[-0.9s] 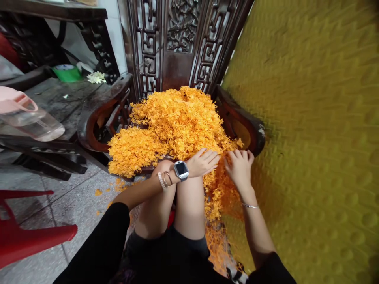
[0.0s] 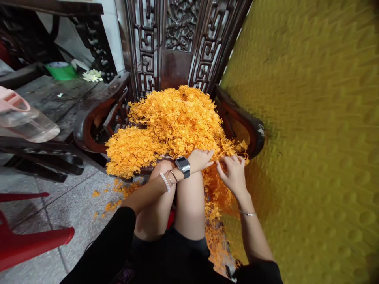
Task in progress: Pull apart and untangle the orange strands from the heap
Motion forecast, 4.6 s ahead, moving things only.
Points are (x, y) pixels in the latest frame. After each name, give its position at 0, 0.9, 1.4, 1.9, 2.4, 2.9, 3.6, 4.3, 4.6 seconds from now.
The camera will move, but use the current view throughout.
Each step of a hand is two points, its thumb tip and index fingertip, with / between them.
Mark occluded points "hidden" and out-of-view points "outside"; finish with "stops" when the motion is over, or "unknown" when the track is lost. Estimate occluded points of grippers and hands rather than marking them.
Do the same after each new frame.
orange branching sprig: (230, 170) (219, 181) (199, 209) (212, 206) (186, 215) (188, 217) (185, 220) (176, 236) (177, 233)
right hand: (218, 163)/(219, 164) (244, 152)/(242, 150) (187, 189)/(177, 175) (214, 187)/(218, 162) (178, 195)/(178, 192) (186, 194)/(185, 195) (177, 200)/(180, 209) (183, 200)/(194, 215) (189, 198)/(197, 213)

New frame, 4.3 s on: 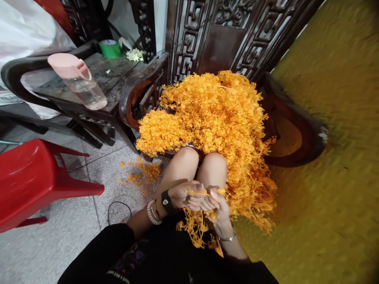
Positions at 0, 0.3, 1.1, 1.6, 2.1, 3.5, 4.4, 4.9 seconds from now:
orange branching sprig: (198, 219) (199, 217) (195, 214) (197, 207) (197, 206) (196, 206) (190, 203) (194, 223)
left hand: (205, 184)/(190, 194) (211, 189)/(200, 203) (184, 167)/(184, 192) (200, 175)/(196, 181) (176, 166)/(180, 190) (209, 188)/(203, 190) (195, 179)/(199, 179) (194, 177)/(191, 187)
right hand: (210, 189)/(217, 206) (217, 189)/(221, 206) (235, 191)/(224, 204) (211, 180)/(205, 191) (242, 194)/(204, 174) (223, 179)/(216, 186) (195, 185)/(193, 189) (230, 188)/(229, 206)

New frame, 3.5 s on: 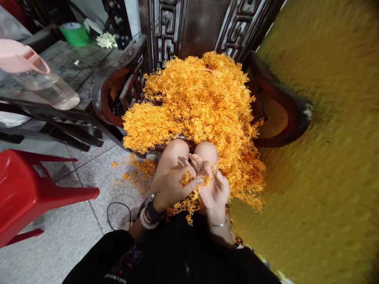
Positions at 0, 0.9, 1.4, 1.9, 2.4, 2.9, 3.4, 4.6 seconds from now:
orange branching sprig: (188, 199) (183, 195) (188, 215) (201, 225) (195, 183) (190, 200) (194, 209) (197, 204)
left hand: (200, 179)/(195, 181) (186, 171)/(190, 170) (185, 170)/(183, 179) (196, 186)/(204, 191) (188, 184)/(194, 188) (196, 185)/(191, 191) (174, 172)/(168, 185) (198, 193)/(190, 199)
right hand: (213, 168)/(207, 176) (187, 178)/(185, 181) (220, 176)/(221, 194) unknown

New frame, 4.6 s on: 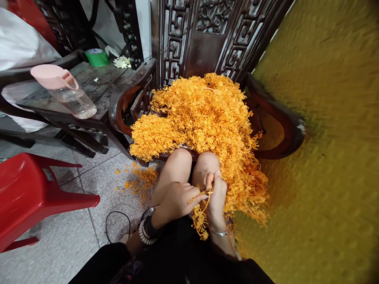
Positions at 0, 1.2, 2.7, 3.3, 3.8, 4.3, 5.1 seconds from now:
orange branching sprig: (200, 211) (193, 192) (188, 211) (188, 214) (191, 216) (196, 215) (198, 203)
left hand: (201, 200)/(193, 207) (203, 188)/(196, 197) (190, 178)/(188, 186) (192, 183)/(184, 200) (181, 175)/(176, 195) (160, 154)/(156, 164) (156, 128)/(152, 118)
right hand: (229, 168)/(220, 186) (231, 149)/(223, 162) (185, 196)/(198, 198) (198, 198)/(203, 202) (212, 193)/(213, 201) (233, 185)/(229, 195) (218, 166)/(216, 181)

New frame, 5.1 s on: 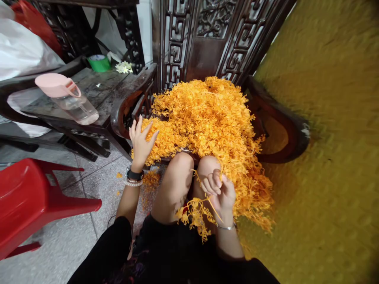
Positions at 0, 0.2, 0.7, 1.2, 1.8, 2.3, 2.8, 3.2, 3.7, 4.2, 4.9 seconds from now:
orange branching sprig: (200, 211) (201, 207) (198, 196) (195, 199) (201, 193) (193, 205) (188, 205) (189, 201) (197, 203) (189, 220) (185, 220)
left hand: (157, 133)/(153, 123) (169, 142)/(170, 135) (199, 180)/(204, 177) (201, 184)/(200, 187) (200, 190)/(191, 205) (185, 181)/(196, 191) (178, 173)/(187, 179) (191, 183)/(194, 181) (203, 203)/(201, 212) (192, 198)/(190, 209) (190, 192)/(186, 203)
right hand: (220, 173)/(218, 188) (212, 176)/(209, 186) (199, 197)/(198, 191) (206, 176)/(204, 189) (220, 176)/(218, 198) (237, 179)/(232, 195) (204, 182)/(202, 188) (200, 186)/(201, 196) (237, 173)/(228, 196) (194, 181)/(201, 195) (189, 191)/(193, 202)

